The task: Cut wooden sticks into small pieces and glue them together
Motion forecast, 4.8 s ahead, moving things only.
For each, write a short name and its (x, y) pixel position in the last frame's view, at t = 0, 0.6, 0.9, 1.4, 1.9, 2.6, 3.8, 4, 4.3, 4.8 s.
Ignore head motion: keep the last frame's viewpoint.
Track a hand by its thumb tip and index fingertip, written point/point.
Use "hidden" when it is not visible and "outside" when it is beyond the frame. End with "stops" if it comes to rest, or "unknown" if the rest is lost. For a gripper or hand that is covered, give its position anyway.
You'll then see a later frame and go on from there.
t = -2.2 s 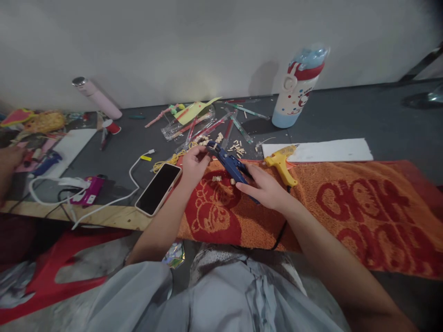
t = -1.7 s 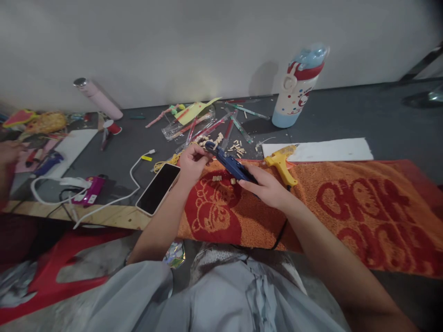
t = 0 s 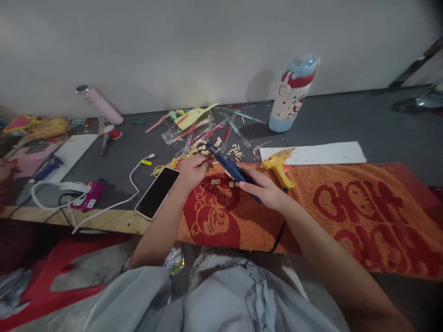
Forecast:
blue cutting pliers: (231, 168) (233, 162) (233, 158) (228, 160) (230, 159) (228, 169) (228, 171) stops
thin wooden stick: (205, 161) (198, 165) (194, 166) (194, 166) (194, 166) (202, 153) (202, 156) (204, 159) stops
left hand: (208, 162)/(214, 165) (216, 159)/(212, 155) (235, 169)/(237, 162) (237, 172)/(236, 162) (236, 170)/(232, 156) (209, 154)/(209, 155) (210, 156)/(209, 160) (206, 160)/(208, 165) (205, 162)/(208, 170) (207, 162)/(209, 171)

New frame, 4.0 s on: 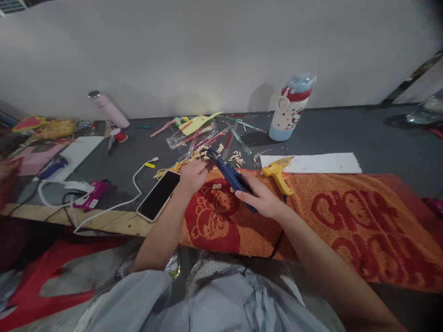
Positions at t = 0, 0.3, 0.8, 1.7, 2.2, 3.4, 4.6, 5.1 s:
thin wooden stick: (207, 163) (207, 163) (208, 164) (207, 166) (207, 165) (206, 163) (198, 171) (198, 171)
left hand: (210, 165)/(211, 169) (208, 167)/(210, 175) (210, 167)/(212, 176) (218, 169)/(212, 176) (214, 167)/(218, 172) (211, 166)/(212, 176) (240, 179)/(238, 167) (240, 177)/(237, 170)

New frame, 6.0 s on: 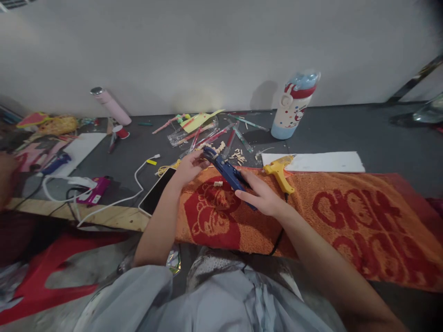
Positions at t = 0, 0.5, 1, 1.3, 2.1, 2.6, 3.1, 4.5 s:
left hand: (213, 163)/(215, 156) (209, 166)/(212, 159) (209, 162)/(213, 164) (211, 163)/(214, 167) (211, 166)/(215, 159) (211, 166)/(215, 160) (211, 165)/(214, 159) (212, 165)/(214, 167)
right hand: (235, 193)/(231, 178) (237, 196)/(229, 180) (235, 190)/(233, 173) (237, 193)/(233, 176) (238, 196)/(231, 183) (238, 196)/(230, 183) (238, 195)/(231, 185) (239, 194)/(236, 170)

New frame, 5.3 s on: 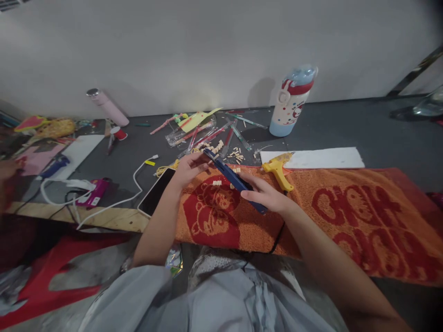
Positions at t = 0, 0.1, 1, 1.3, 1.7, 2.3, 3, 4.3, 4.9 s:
blue cutting pliers: (233, 178) (233, 178) (233, 172) (232, 171) (231, 174) (229, 179) (230, 172) (229, 171) (236, 168)
left hand: (211, 165)/(212, 161) (211, 166)/(212, 161) (210, 160)/(212, 168) (211, 161)/(214, 164) (213, 163)/(213, 158) (206, 166)/(207, 158) (212, 162)/(213, 164) (216, 159)/(211, 167) (217, 158)/(213, 160)
right hand: (238, 192)/(229, 185) (238, 193)/(229, 185) (234, 187)/(232, 170) (233, 188)/(233, 170) (235, 193)/(231, 177) (235, 197)/(227, 183) (233, 191)/(231, 169) (232, 192)/(232, 169) (235, 185)/(237, 170)

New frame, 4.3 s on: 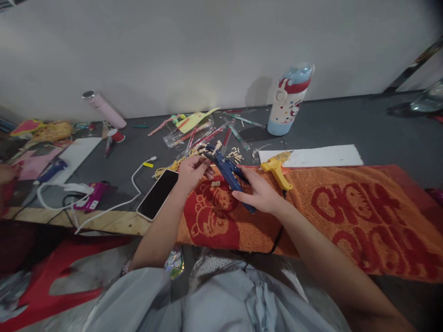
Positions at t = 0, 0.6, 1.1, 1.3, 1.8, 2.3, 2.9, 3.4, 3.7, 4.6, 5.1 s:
blue cutting pliers: (228, 172) (234, 169) (237, 166) (237, 166) (237, 167) (236, 167) (236, 168) (236, 168) (235, 169) (234, 170) (229, 172)
left hand: (214, 159)/(210, 168) (215, 159)/(211, 161) (212, 161)/(210, 162) (210, 163)/(210, 163) (199, 148)/(198, 172) (203, 157)/(197, 171) (211, 158)/(201, 170) (203, 155)/(204, 161) (202, 154)/(204, 157) (211, 160)/(212, 159) (207, 167)/(214, 166)
right hand: (231, 193)/(230, 169) (234, 185)/(235, 171) (235, 180)/(236, 172) (235, 181)/(237, 172) (235, 182)/(237, 172) (235, 183)/(237, 172) (234, 182)/(237, 173) (235, 183)/(237, 173) (235, 186)/(236, 173) (236, 185)/(233, 168) (235, 189)/(231, 175)

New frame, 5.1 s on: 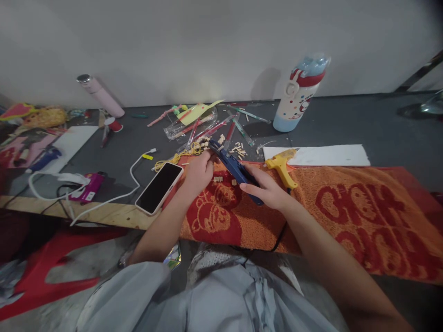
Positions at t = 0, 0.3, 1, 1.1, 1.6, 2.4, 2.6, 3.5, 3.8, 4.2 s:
left hand: (210, 161)/(217, 161) (210, 162)/(216, 164) (206, 161)/(213, 165) (206, 161)/(212, 165) (206, 162)/(210, 167) (206, 162)/(210, 167) (207, 161)/(210, 166) (219, 157)/(215, 169) (214, 159)/(215, 166) (210, 159)/(213, 162)
right hand: (239, 185)/(235, 171) (239, 184)/(235, 168) (238, 182)/(234, 178) (238, 182)/(234, 179) (238, 182)/(234, 181) (239, 183)/(233, 182) (238, 182)/(233, 179) (239, 189)/(235, 171) stops

